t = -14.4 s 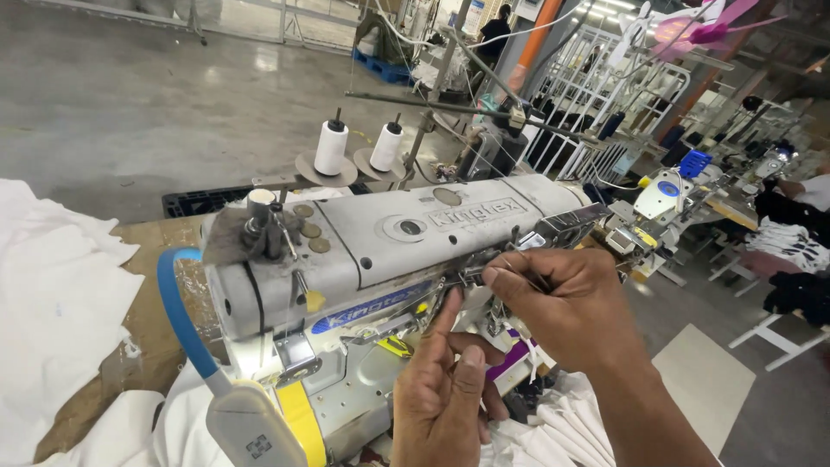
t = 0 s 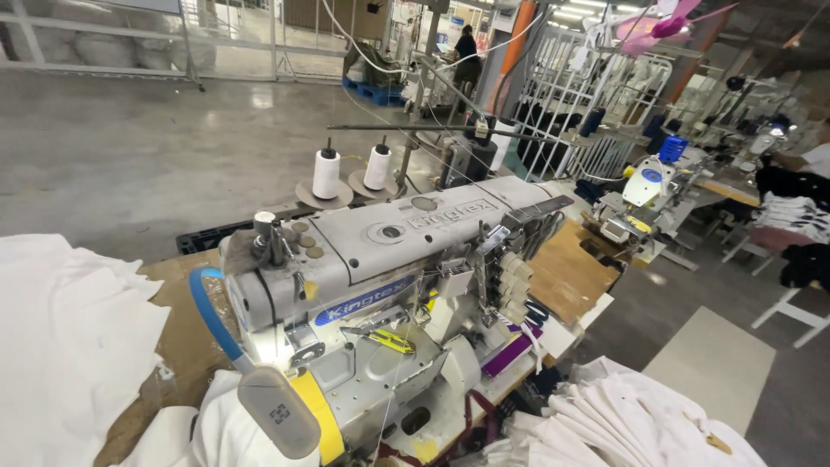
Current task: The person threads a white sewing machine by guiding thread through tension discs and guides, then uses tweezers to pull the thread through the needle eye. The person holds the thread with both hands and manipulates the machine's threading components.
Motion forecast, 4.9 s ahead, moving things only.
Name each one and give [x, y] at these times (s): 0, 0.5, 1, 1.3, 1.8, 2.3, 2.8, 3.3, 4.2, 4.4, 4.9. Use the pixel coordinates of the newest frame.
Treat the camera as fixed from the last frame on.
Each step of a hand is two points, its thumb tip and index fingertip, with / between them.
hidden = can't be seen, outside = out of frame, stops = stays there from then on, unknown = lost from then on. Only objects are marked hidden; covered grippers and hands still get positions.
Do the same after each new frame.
metal tweezers: hidden [494, 389] [473, 429] [453, 466] [463, 431] [439, 401] [414, 371] [389, 339] [384, 336] [379, 336] [376, 335]
white sewing thread: hidden [435, 409] [394, 419] [341, 447] [366, 443] [364, 436] [373, 391] [354, 337] [347, 335] [343, 336] [339, 336]

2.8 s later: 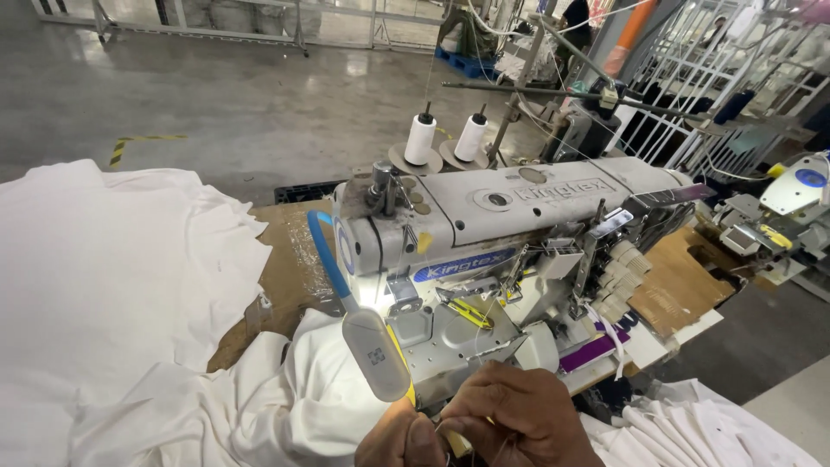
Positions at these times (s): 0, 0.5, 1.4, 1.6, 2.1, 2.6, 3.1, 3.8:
metal tweezers: [514, 345] [492, 309] [487, 305] stops
white sewing thread: [472, 357] [453, 301] [447, 297] stops
left hand: [418, 415]/[416, 466] [420, 343]/[429, 313] [425, 330]/[449, 336] [425, 328]/[449, 334] [424, 329]/[450, 334] [427, 328]/[451, 330] stops
right hand: [447, 421]/[449, 417] [467, 288]/[463, 280] [465, 287]/[458, 278] [459, 287]/[457, 287] [459, 288]/[453, 291] [462, 288]/[460, 299] [461, 287]/[451, 294] [461, 287]/[466, 309]

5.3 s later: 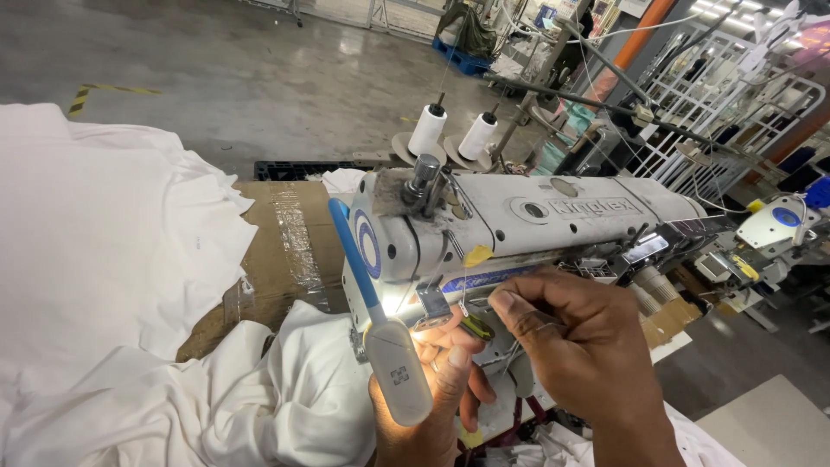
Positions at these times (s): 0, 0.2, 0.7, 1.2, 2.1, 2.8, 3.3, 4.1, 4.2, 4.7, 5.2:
metal tweezers: [541, 324] [522, 322] [521, 321] [518, 319] [519, 316] [515, 319] [544, 353] [550, 431] [558, 418] [524, 331] [520, 329]
white sewing thread: [472, 302] [472, 306] [471, 306] [470, 305] [470, 305] [469, 306] [470, 336] [493, 364] [498, 368] [468, 307] [469, 306]
left hand: [465, 349]/[477, 346] [463, 347]/[476, 343] [464, 346]/[475, 344] [463, 342]/[473, 334] [462, 343]/[476, 344] [459, 343]/[473, 343] [469, 348]/[463, 333] [476, 347]/[483, 370] [460, 343]/[476, 378] [448, 331]/[453, 311] [452, 333]/[457, 313]
right hand: [503, 298]/[493, 298] [497, 303]/[494, 322] [496, 301]/[501, 332] [496, 304]/[510, 336] [497, 299]/[506, 337] [493, 300]/[499, 335] [490, 329]/[489, 370] [508, 359]/[500, 365] [505, 347]/[506, 363] [498, 302]/[493, 307] [498, 302]/[491, 299]

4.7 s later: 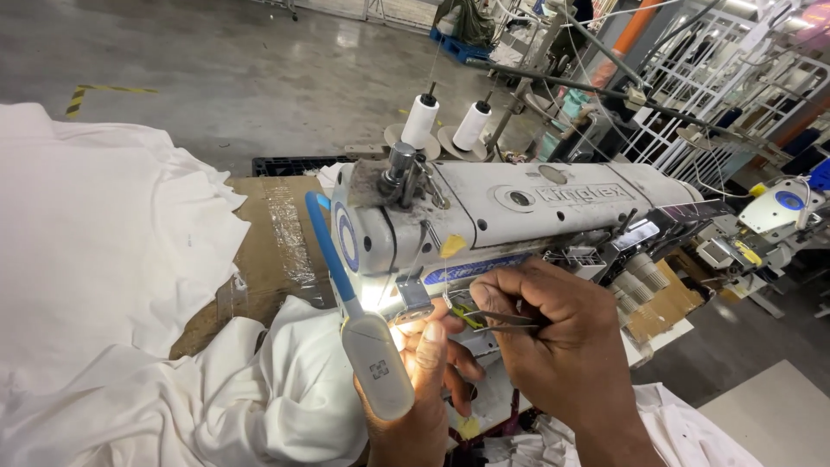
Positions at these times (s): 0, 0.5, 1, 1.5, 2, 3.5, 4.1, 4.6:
metal tweezers: [508, 322] [505, 319] [495, 315] [483, 309] [548, 356] [492, 275] [475, 287] [511, 274]
white sewing thread: [454, 298] [454, 298] [455, 300] [448, 298] [432, 312] [311, 313] [314, 313] [433, 336]
left hand: [434, 323]/[441, 303] [437, 325]/[444, 305] [440, 328]/[446, 307] [445, 306]/[457, 348] [335, 412]/[408, 348] [226, 324]/[243, 346] [219, 322]/[238, 339] [229, 409]/[237, 408]
right hand: [482, 293]/[477, 297] [482, 293]/[476, 289] [477, 295]/[473, 298] [469, 291]/[476, 332] [512, 320]/[509, 296] [510, 292]/[503, 266] [499, 293]/[480, 281] [540, 295]/[540, 277]

